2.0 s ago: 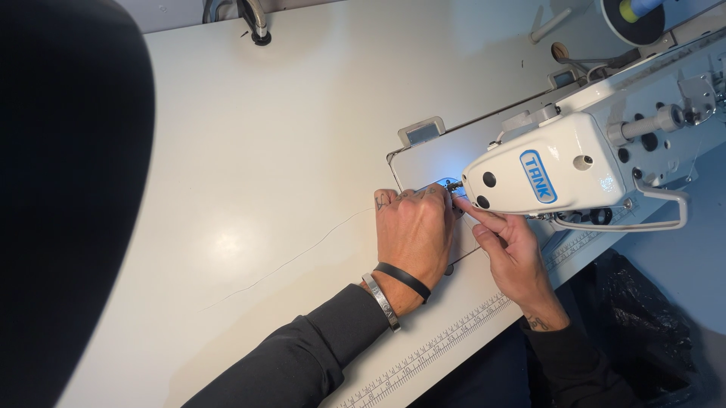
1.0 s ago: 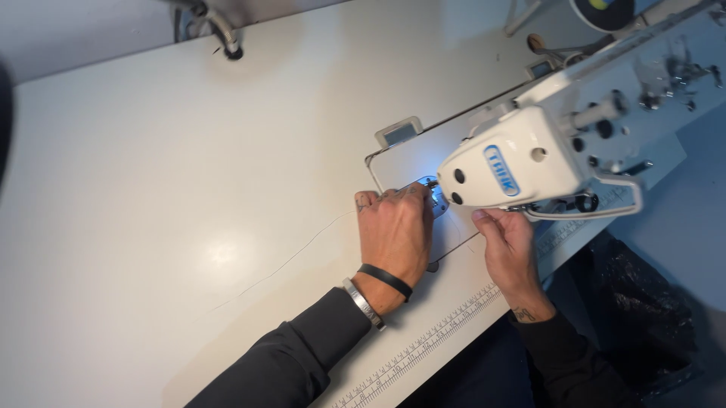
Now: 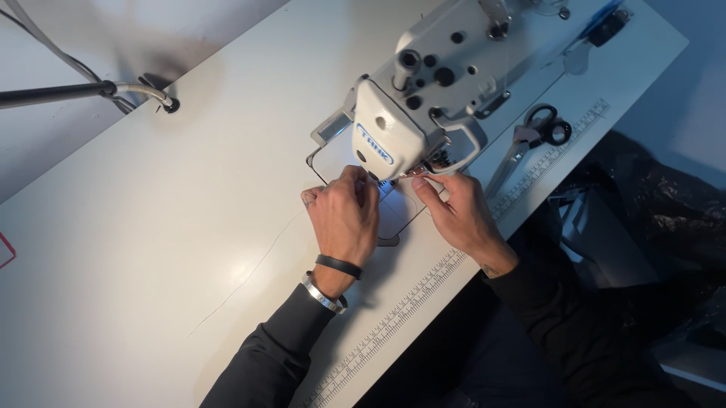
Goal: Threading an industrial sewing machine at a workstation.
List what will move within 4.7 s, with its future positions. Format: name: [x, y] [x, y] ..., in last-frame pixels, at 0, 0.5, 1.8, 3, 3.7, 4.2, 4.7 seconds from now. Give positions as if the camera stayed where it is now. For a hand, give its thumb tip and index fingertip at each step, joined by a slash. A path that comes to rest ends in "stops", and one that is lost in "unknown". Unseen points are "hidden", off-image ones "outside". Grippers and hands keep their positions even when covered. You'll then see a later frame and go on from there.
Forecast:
thin white needle thread: [377, 184] [389, 200] [364, 187] [355, 185] [354, 184] [357, 183] [363, 186]
left hand: [371, 182]/[367, 181] [381, 195]/[383, 199] [361, 190]/[354, 196] [356, 194]/[351, 199] [355, 193]/[349, 202] [357, 192]/[351, 199] [360, 192]/[355, 194]
right hand: [416, 181]/[414, 171] [389, 214]/[393, 197] [398, 206]/[386, 184] [399, 207]/[383, 187] [398, 207]/[384, 188] [397, 205]/[390, 184] [403, 203]/[394, 187]

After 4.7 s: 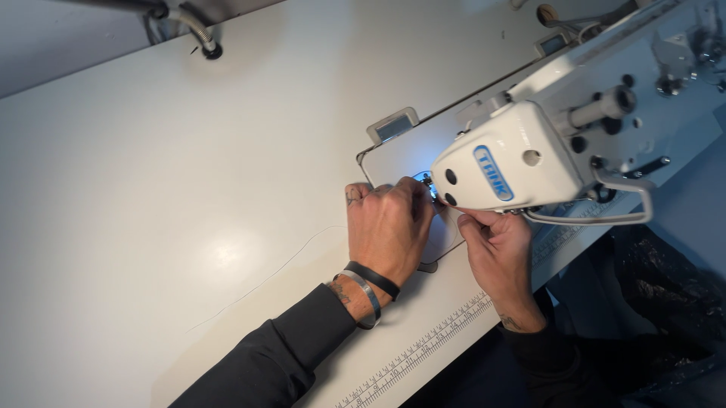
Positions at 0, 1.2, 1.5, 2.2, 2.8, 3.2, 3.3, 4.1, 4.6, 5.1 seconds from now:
thin white needle thread: [430, 193] hidden hidden [418, 201] hidden hidden hidden hidden hidden hidden
left hand: [426, 199]/[417, 199] [420, 202]/[411, 202] [415, 201]/[400, 211] [413, 202]/[395, 212] [423, 197]/[405, 202] [417, 196]/[403, 199] [416, 197]/[401, 201] [417, 199]/[400, 208] stops
right hand: [458, 216]/[451, 197] [462, 206]/[460, 197] [463, 208]/[469, 186] [475, 200]/[484, 186] [455, 189]/[454, 186] [449, 194]/[452, 199] [446, 195]/[450, 200] [426, 194]/[421, 178] [428, 191]/[421, 179] [430, 190]/[421, 178]

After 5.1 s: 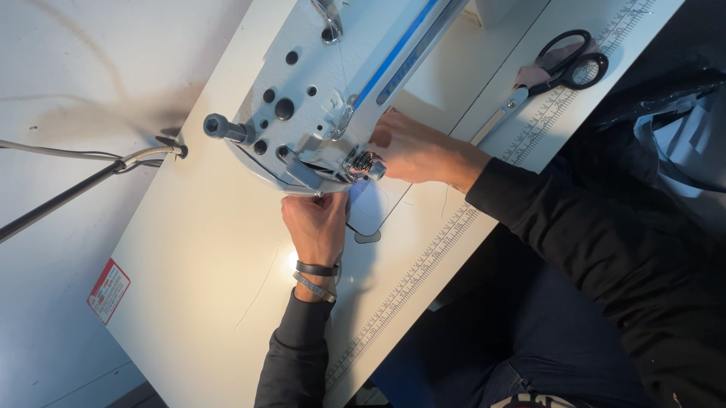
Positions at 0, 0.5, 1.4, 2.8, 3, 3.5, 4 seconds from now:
left hand: [342, 184]/[333, 198] [340, 185]/[332, 207] [339, 188]/[328, 209] [333, 190]/[326, 206] [334, 189]/[325, 207] [336, 192]/[326, 211] [336, 203]/[331, 212]
right hand: [365, 163]/[354, 156] [363, 167]/[365, 160] [354, 166]/[352, 155] [352, 172]/[348, 154] [356, 174]/[351, 153] [364, 182]/[354, 155] [366, 179]/[368, 164]

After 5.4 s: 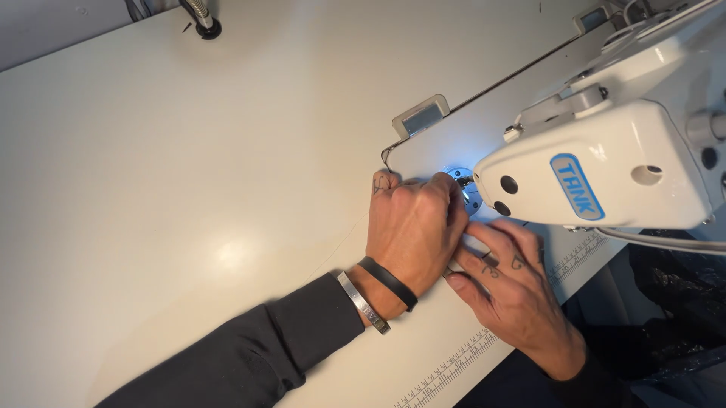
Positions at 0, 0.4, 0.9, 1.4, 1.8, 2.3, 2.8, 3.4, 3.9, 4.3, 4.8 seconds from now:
thin white needle thread: [463, 195] [464, 194] [474, 205] [476, 207] [474, 208] [474, 206] [480, 208] [473, 206] [459, 206] [443, 206] [448, 206]
left hand: [458, 200]/[449, 203] [459, 200]/[450, 202] [457, 199]/[446, 203] [460, 199]/[450, 202] [459, 202]/[449, 203] [462, 200]/[450, 204] [466, 195]/[456, 194] [468, 199]/[456, 194] [452, 201]/[442, 198] [438, 202]/[420, 209] [449, 192]/[436, 191]
right hand: [452, 278]/[454, 247] [452, 280]/[453, 255] [451, 309]/[459, 268] [452, 308]/[462, 270] [451, 308]/[460, 270] [451, 305]/[460, 267] [455, 301]/[467, 263] [459, 302]/[474, 263] [473, 307]/[502, 266] [493, 313]/[522, 276] [507, 323]/[542, 285]

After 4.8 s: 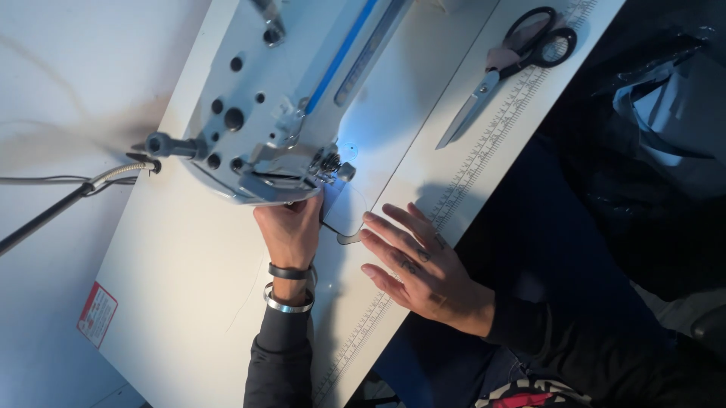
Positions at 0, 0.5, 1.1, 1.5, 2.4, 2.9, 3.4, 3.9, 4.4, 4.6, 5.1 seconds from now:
black-handled scissors: [496, 74] [496, 74] [496, 74] [496, 74] [516, 201] [420, 291] [413, 286] [473, 119] [436, 135] stops
thin white needle thread: [329, 195] [322, 199] [332, 276] [345, 289] [325, 303] [342, 288] [347, 290] [330, 297] [345, 300] [338, 308] [331, 305]
left hand: [318, 187]/[312, 191] [312, 199]/[308, 215] [330, 279]/[329, 277] [347, 299]/[341, 283] [335, 313]/[322, 313] [348, 301]/[344, 296] [350, 300]/[347, 296] [332, 308]/[333, 304] [340, 311]/[344, 309] [343, 315]/[345, 306] [335, 315]/[334, 305]
right hand: [367, 273]/[365, 235] [369, 274]/[364, 241] [340, 280]/[329, 280] [353, 270]/[348, 268] [527, 238]/[527, 226] [445, 354]/[460, 319] [439, 347]/[451, 314] [516, 123]/[512, 101] [364, 292]/[347, 283] [352, 310]/[332, 308] [342, 304]/[335, 299]

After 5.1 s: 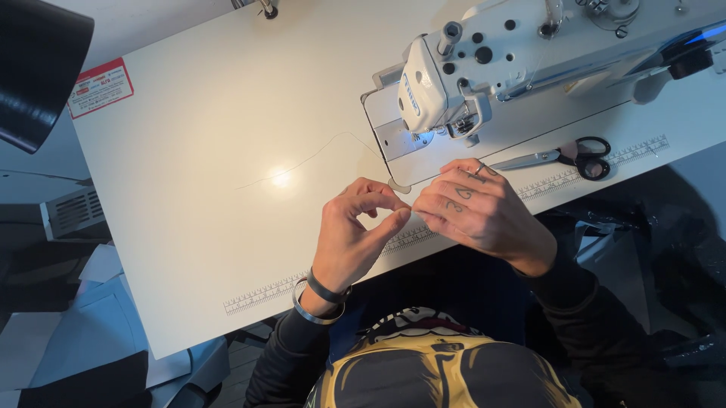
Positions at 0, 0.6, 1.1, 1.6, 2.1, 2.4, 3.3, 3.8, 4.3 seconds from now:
thin white needle thread: [411, 206] [387, 161] [406, 145] [401, 136] [403, 135] [402, 123] [399, 118] stops
left hand: [407, 216]/[407, 210] [386, 152]/[384, 153] [402, 134]/[403, 132] [396, 129]/[397, 124] stops
right hand: [422, 211]/[423, 203] [407, 189]/[404, 177] [415, 172]/[408, 156] [409, 171]/[401, 155] [409, 174]/[400, 157] [443, 147]/[454, 135] [436, 151]/[433, 130] stops

